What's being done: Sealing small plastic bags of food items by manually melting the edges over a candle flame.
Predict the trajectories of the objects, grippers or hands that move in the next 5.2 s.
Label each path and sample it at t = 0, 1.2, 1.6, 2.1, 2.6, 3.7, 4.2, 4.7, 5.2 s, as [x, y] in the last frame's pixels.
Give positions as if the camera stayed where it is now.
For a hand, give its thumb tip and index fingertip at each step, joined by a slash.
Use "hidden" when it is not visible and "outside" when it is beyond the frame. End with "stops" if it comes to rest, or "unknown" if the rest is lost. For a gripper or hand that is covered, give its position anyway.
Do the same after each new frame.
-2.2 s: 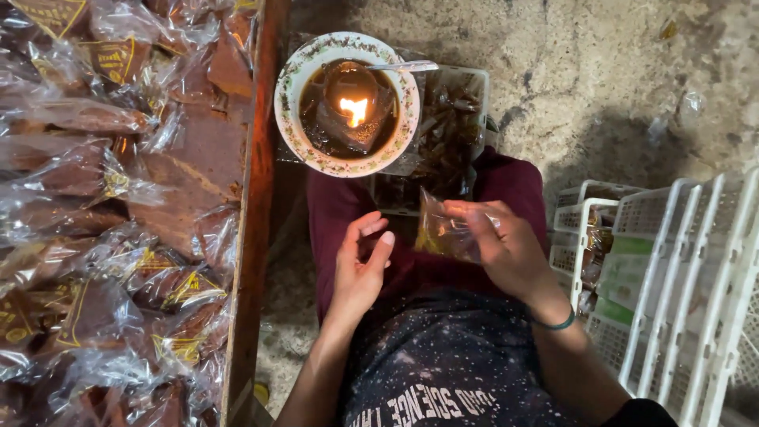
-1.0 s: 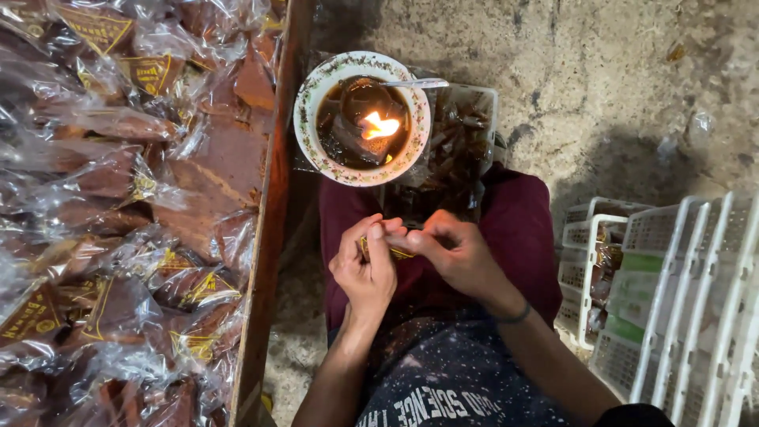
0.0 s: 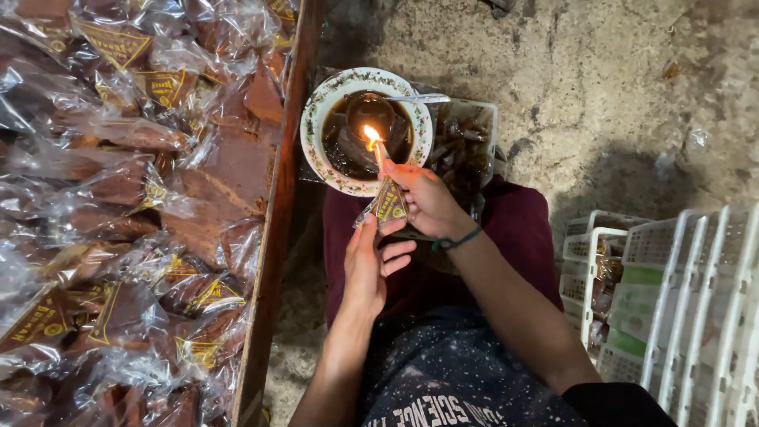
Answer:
bagged brown food wedge with yellow label: [242, 244] [243, 249] [333, 255] [406, 253] [427, 283] [415, 254] [402, 249] [412, 248] [402, 238]
left hand: [369, 215]/[387, 217] [262, 270]/[231, 259] [350, 244]/[332, 232] [393, 257]/[389, 236] [419, 273]/[422, 256] [393, 234]/[404, 246] [380, 228]/[383, 218] [396, 233]/[396, 208] [336, 216]/[353, 215]
right hand: [382, 162]/[382, 180] [423, 270]/[421, 254] [395, 309]/[408, 226] [446, 233]/[454, 220] [429, 265]/[431, 246] [434, 230]/[443, 211] [412, 247]/[419, 260] [422, 233]/[428, 253] [406, 204]/[406, 221]

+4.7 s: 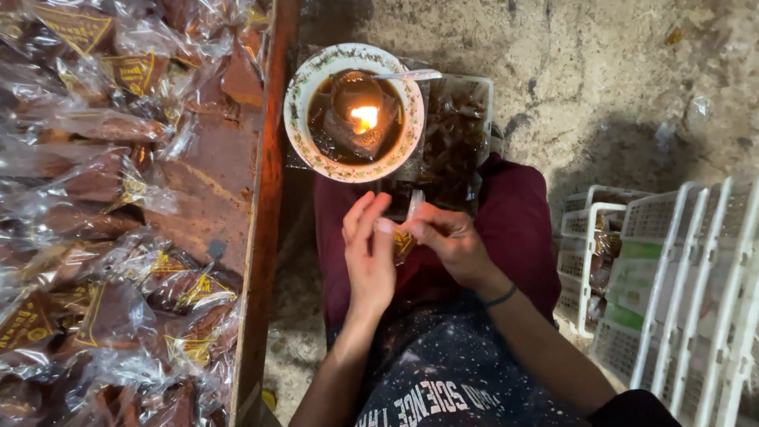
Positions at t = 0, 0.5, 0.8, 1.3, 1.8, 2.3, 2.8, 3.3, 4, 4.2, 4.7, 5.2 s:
bagged brown food wedge with yellow label: [402, 240] [392, 228] [372, 190] [407, 217] hidden hidden hidden hidden hidden hidden hidden hidden
bagged brown food wedge with yellow label: [107, 125] [107, 125] [107, 125] [107, 125] [96, 135] [347, 251] [404, 256] [385, 239] [360, 231] [366, 208] [375, 219] hidden
left hand: [384, 224]/[384, 198] [322, 208]/[340, 207] [359, 225]/[385, 219] [380, 220]/[382, 215] [111, 119]/[89, 102] [353, 262]/[365, 263] [375, 242]/[393, 240] [350, 225]/[368, 235] [328, 201]/[346, 215] [338, 202]/[352, 201] [362, 205]/[356, 207] [182, 87]/[145, 84]
right hand: [411, 223]/[418, 243] [394, 193]/[395, 211] [379, 151]/[376, 167] [415, 200]/[419, 230] [442, 219]/[442, 209] [378, 276]/[372, 258] [423, 254]/[428, 228] [403, 240]/[403, 228] [370, 229]/[360, 227] [362, 175]/[371, 192] [373, 205]/[375, 228] [439, 209]/[446, 207]

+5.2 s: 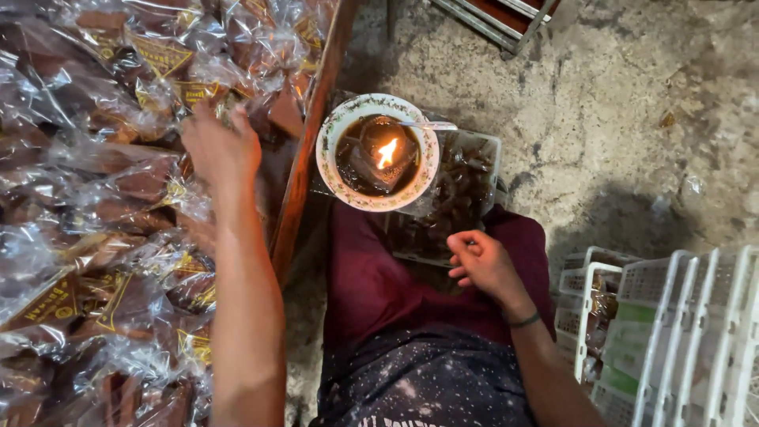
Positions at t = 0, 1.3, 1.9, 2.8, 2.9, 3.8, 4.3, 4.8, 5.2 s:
bagged brown food wedge with yellow label: hidden [396, 249] [387, 253] [406, 261] [401, 259] [399, 285] [398, 217] [424, 258] hidden
left hand: [238, 110]/[209, 104] [407, 255]/[397, 247] [380, 238]/[382, 244] [417, 256]/[416, 239] [406, 247]/[408, 244] [347, 225]/[356, 230] [399, 269]/[403, 261] [408, 257]/[409, 250] [251, 182]/[220, 171]
right hand: [447, 242]/[453, 242] [418, 263]/[431, 232] [421, 243]/[423, 238] [403, 253]/[398, 261] [398, 262]/[395, 265] [399, 267]/[412, 289] [407, 181]/[399, 193] [424, 235]/[431, 258] [455, 251]/[464, 240]

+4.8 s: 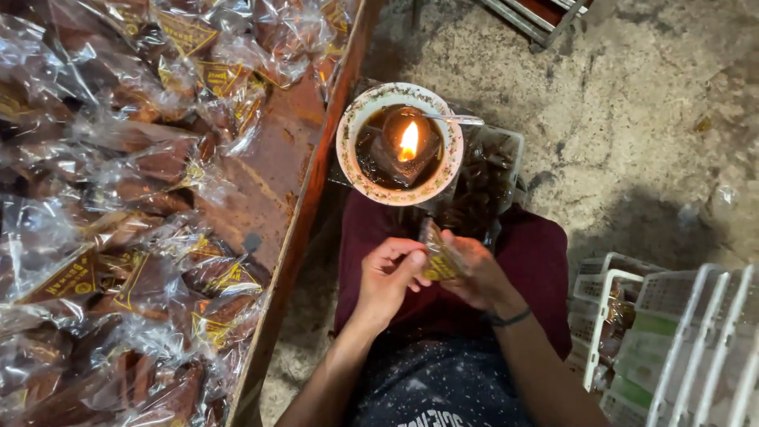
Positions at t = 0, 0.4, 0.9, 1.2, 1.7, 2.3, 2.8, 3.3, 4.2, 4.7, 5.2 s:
bagged brown food wedge with yellow label: [136, 134] [136, 134] [152, 143] [146, 136] [406, 275] [449, 304] [422, 264] [394, 257] [398, 227] [462, 239] hidden
left hand: [421, 254]/[423, 247] [266, 167]/[235, 155] [128, 117]/[124, 120] [139, 115]/[135, 120] [404, 248]/[416, 231] [427, 270]/[437, 283] [392, 239]/[396, 246] [353, 223]/[344, 205] [380, 242]/[397, 238] [242, 178]/[246, 166] [119, 124]/[136, 140]
right hand: [440, 232]/[445, 256] [469, 250]/[480, 238] [447, 259]/[444, 255] [446, 264]/[443, 260] [428, 261]/[421, 268] [460, 291]/[464, 299] [460, 240]/[468, 234] [419, 267]/[436, 288] [415, 197]/[411, 210] [468, 246]/[474, 251] [454, 263]/[451, 254]

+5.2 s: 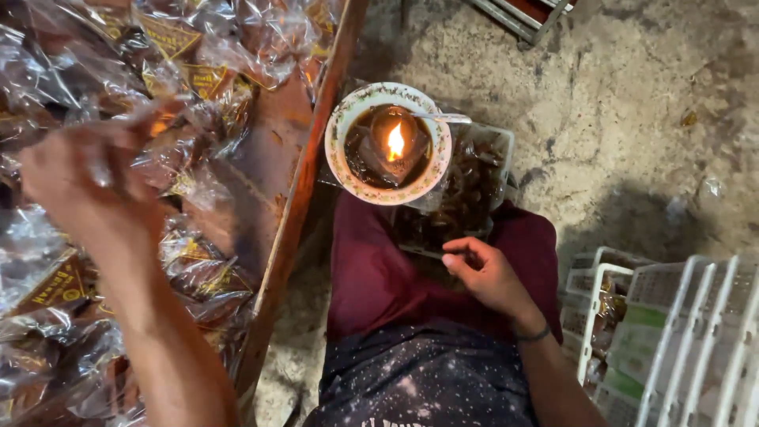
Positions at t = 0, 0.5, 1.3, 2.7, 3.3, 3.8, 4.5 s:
bagged brown food wedge with yellow label: [136, 133] [427, 263] [434, 291] [381, 204] [389, 205] [451, 235] hidden
bagged brown food wedge with yellow label: [160, 168] [160, 168] [160, 168] [160, 168] [160, 168] [160, 168] [274, 220]
left hand: [101, 129]/[119, 145] [365, 226]/[393, 221] [424, 267]/[423, 263] [348, 175]/[356, 184] [382, 211]/[379, 212] [275, 158]/[264, 153] [226, 170]/[274, 186]
right hand: [445, 259]/[442, 251] [443, 250]/[433, 265] [448, 247]/[446, 256] [393, 212]/[392, 207] [400, 173]/[402, 184] [455, 233]/[467, 237] [406, 270]/[391, 247]

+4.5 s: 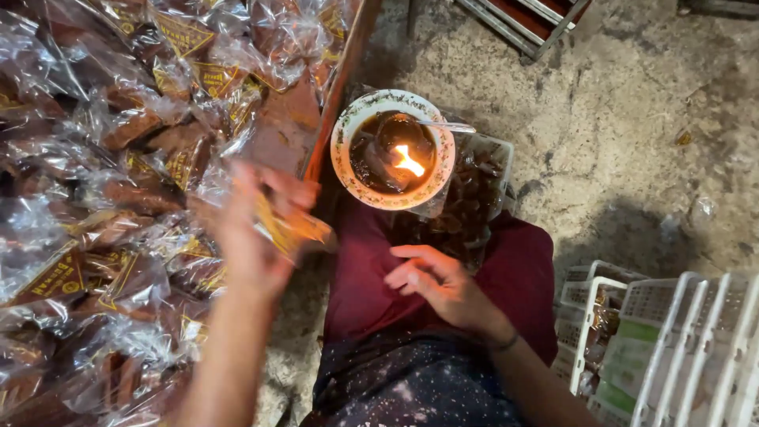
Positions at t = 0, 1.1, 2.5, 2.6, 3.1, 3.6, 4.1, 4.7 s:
bagged brown food wedge with yellow label: [282, 219] [378, 231] [422, 253] [413, 258] [415, 260] [407, 259] [397, 239] [410, 248]
left hand: [238, 168]/[283, 186] [399, 234]/[396, 248] [416, 265]/[405, 238] [404, 258]/[406, 249] [382, 233]/[401, 251] [390, 231]/[390, 221] [366, 220]/[379, 224] [402, 240]/[391, 235]
right hand: [407, 274]/[393, 252] [422, 276]/[415, 250] [439, 242]/[421, 247] [427, 271]/[423, 236] [443, 239]/[454, 244] [415, 255]/[417, 270] [403, 213]/[404, 230] [406, 227]/[404, 249]

